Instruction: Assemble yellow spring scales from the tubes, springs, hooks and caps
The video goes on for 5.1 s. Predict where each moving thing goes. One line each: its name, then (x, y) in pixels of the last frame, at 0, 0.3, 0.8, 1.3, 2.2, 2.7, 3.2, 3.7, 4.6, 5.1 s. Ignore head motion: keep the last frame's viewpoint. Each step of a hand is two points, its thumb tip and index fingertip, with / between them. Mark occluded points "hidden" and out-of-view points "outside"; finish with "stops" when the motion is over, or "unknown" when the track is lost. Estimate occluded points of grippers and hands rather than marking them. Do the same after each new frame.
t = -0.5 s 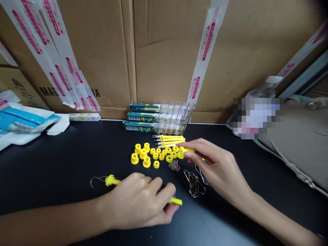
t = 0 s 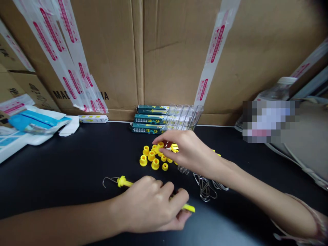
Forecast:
yellow flanged cap: (160, 148) (165, 156) (160, 158) stops
clear plastic tube: hidden hidden hidden hidden (180, 184) (188, 169) (181, 152) (156, 140) (136, 178) (134, 178)
metal wire hook: (110, 180) (110, 180) (109, 181) (108, 182) (110, 183) (125, 186) (143, 188) (166, 192) (180, 203) (188, 209)
yellow ring cap: (122, 182) (122, 181) (121, 182) (120, 182) (123, 183) (134, 183) (147, 183) (164, 183) (185, 185) (184, 187)
yellow rod with spring: (130, 184) (129, 184) (129, 185) (128, 184) (131, 183) (183, 171) (172, 163) (158, 159) (155, 180) (152, 181)
flat yellow hanger piece: (188, 208) (188, 208) (187, 207) (186, 202) (188, 184) (205, 163) (201, 133) (151, 113) (110, 174) (107, 172)
left hand: (183, 206)/(173, 202) (183, 209)/(174, 201) (182, 206)/(173, 200) (183, 202)/(173, 196) (174, 187)/(181, 175) (177, 180)/(181, 168) (168, 170)/(174, 162) (158, 159)/(165, 154) (189, 187)/(173, 181) (187, 178)/(166, 188)
right hand: (161, 148)/(153, 145) (168, 155)/(158, 153) (163, 156)/(155, 155) (161, 161)/(153, 158) (193, 179)/(184, 169) (201, 169)/(196, 162) (241, 140)/(214, 156) (169, 204)/(173, 171) (178, 194)/(174, 188) (179, 193)/(178, 197)

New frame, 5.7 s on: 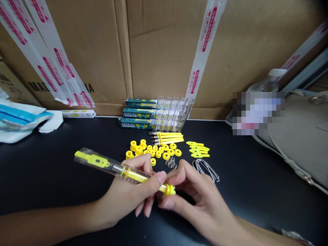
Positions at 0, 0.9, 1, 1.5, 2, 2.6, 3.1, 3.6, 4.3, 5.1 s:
clear plastic tube: (120, 170) (105, 105) (103, 97) (142, 114) (152, 112) stops
metal wire hook: hidden hidden hidden hidden hidden hidden (192, 184) (183, 165) (178, 175) (174, 172)
yellow ring cap: (170, 190) (189, 186) (187, 190) (186, 217) (187, 214) (189, 189) (190, 171) (176, 164) (165, 181) (165, 180)
yellow rod with spring: (140, 178) (162, 179) (159, 185) (157, 221) (155, 216) (160, 192) (168, 171) (162, 166) (156, 180) hidden
flat yellow hanger piece: (93, 160) (126, 157) (117, 171) (117, 196) (117, 230) (133, 187) hidden hidden hidden hidden
right hand: (159, 202)/(175, 195) (168, 176)/(166, 191) (164, 181)/(164, 197) (155, 227)/(152, 225) (157, 220)/(154, 219) (172, 197)/(162, 189) (170, 177)/(174, 153) (185, 165)/(175, 153) (180, 172)/(178, 168) (180, 170)/(173, 163)

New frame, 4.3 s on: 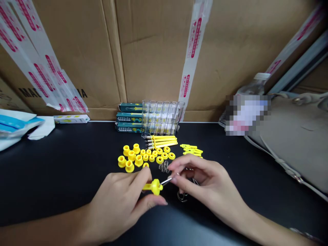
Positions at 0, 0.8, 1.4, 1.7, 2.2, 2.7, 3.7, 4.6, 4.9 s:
metal wire hook: (168, 180) (165, 177) (161, 188) (161, 186) (160, 186) (161, 189) (161, 177) stops
left hand: (166, 197)/(149, 190) (159, 189)/(151, 200) (156, 187)/(157, 188) (167, 202)/(158, 185) (150, 185)/(151, 197) (148, 187)/(150, 200) (155, 188)/(152, 206) (159, 195)/(157, 197) (171, 208)/(160, 169)
right hand: (170, 177)/(168, 173) (171, 175)/(163, 168) (166, 203)/(157, 171) (161, 202)/(157, 172) (161, 198)/(155, 173) (162, 198)/(156, 177) (157, 200)/(159, 194) (153, 196)/(163, 218) (154, 191)/(168, 212)

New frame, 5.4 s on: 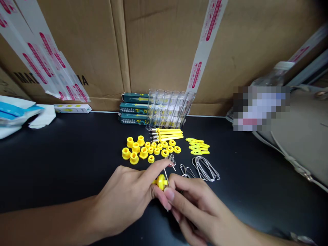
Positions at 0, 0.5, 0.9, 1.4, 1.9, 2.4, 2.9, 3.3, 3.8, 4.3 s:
metal wire hook: (167, 174) (168, 178) (167, 178) (168, 176) (167, 175) (168, 176) (169, 176) (169, 185) (179, 170) (187, 184)
yellow ring cap: (161, 182) (162, 185) (162, 183) (163, 184) (162, 185) (160, 185) (160, 181) (160, 177) (159, 174) (162, 174)
yellow rod with spring: (155, 182) hidden hidden hidden hidden hidden hidden hidden hidden (155, 175)
left hand: (157, 180)/(171, 164) (155, 179)/(172, 171) (154, 177)/(170, 170) (160, 181)/(169, 161) (157, 180)/(170, 157) (151, 181)/(171, 161) (150, 180)/(170, 168) (157, 182)/(171, 173) (150, 176)/(165, 173) (159, 174)/(163, 173)
right hand: (161, 189)/(171, 212) (160, 190)/(171, 216) (161, 186)/(169, 212) (164, 187)/(171, 213) (164, 187)/(171, 209) (163, 189)/(172, 211) (162, 190)/(169, 212) (160, 200)/(169, 225) (172, 183)/(178, 205) (192, 181)/(201, 204)

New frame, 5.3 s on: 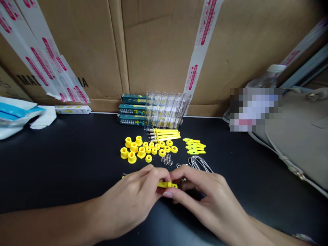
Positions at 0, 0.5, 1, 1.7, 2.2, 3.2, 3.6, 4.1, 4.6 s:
yellow ring cap: (169, 184) (172, 178) (175, 171) (170, 172) (180, 151) (175, 144) (173, 147) stops
yellow rod with spring: (161, 184) (158, 177) (166, 172) (167, 176) (165, 177) (171, 184) (171, 183) (169, 176) (149, 147)
left hand: (162, 186)/(166, 184) (182, 214)/(162, 197) (165, 183)/(164, 187) (162, 180)/(156, 189) (160, 179)/(160, 183) (164, 187)/(173, 185) (163, 187)/(172, 185) (150, 182)/(174, 174) (145, 159)/(151, 142)
right hand: (164, 191)/(166, 189) (170, 186)/(172, 183) (171, 177)/(171, 172) (167, 182)/(166, 178) (180, 157)/(178, 149) (178, 145)/(173, 142) (177, 151)/(174, 142) (184, 158)/(172, 156) (154, 186)/(154, 165)

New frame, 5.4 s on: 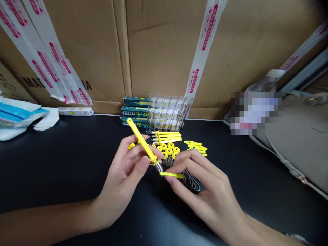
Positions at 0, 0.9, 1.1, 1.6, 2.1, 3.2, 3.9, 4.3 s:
yellow rod with spring: (144, 143) (133, 176) (133, 176) (134, 189) (133, 188) (131, 190) (130, 200) (134, 214)
flat yellow hanger piece: (172, 175) (179, 172) (179, 172) (182, 172) (177, 173) (183, 179) (182, 180) (181, 190)
left hand: (150, 156)/(148, 139) (167, 175)/(166, 167) (167, 174)/(170, 169) (170, 182)/(172, 183) (170, 182)/(167, 182) (168, 182)/(165, 183) (171, 181)/(167, 194) (184, 220)/(158, 206)
right hand: (169, 176)/(168, 177) (179, 175)/(176, 177) (180, 176)/(177, 178) (181, 168)/(179, 170) (176, 179)/(171, 175) (182, 170)/(183, 190) (177, 181)/(174, 190) (181, 194)/(172, 193)

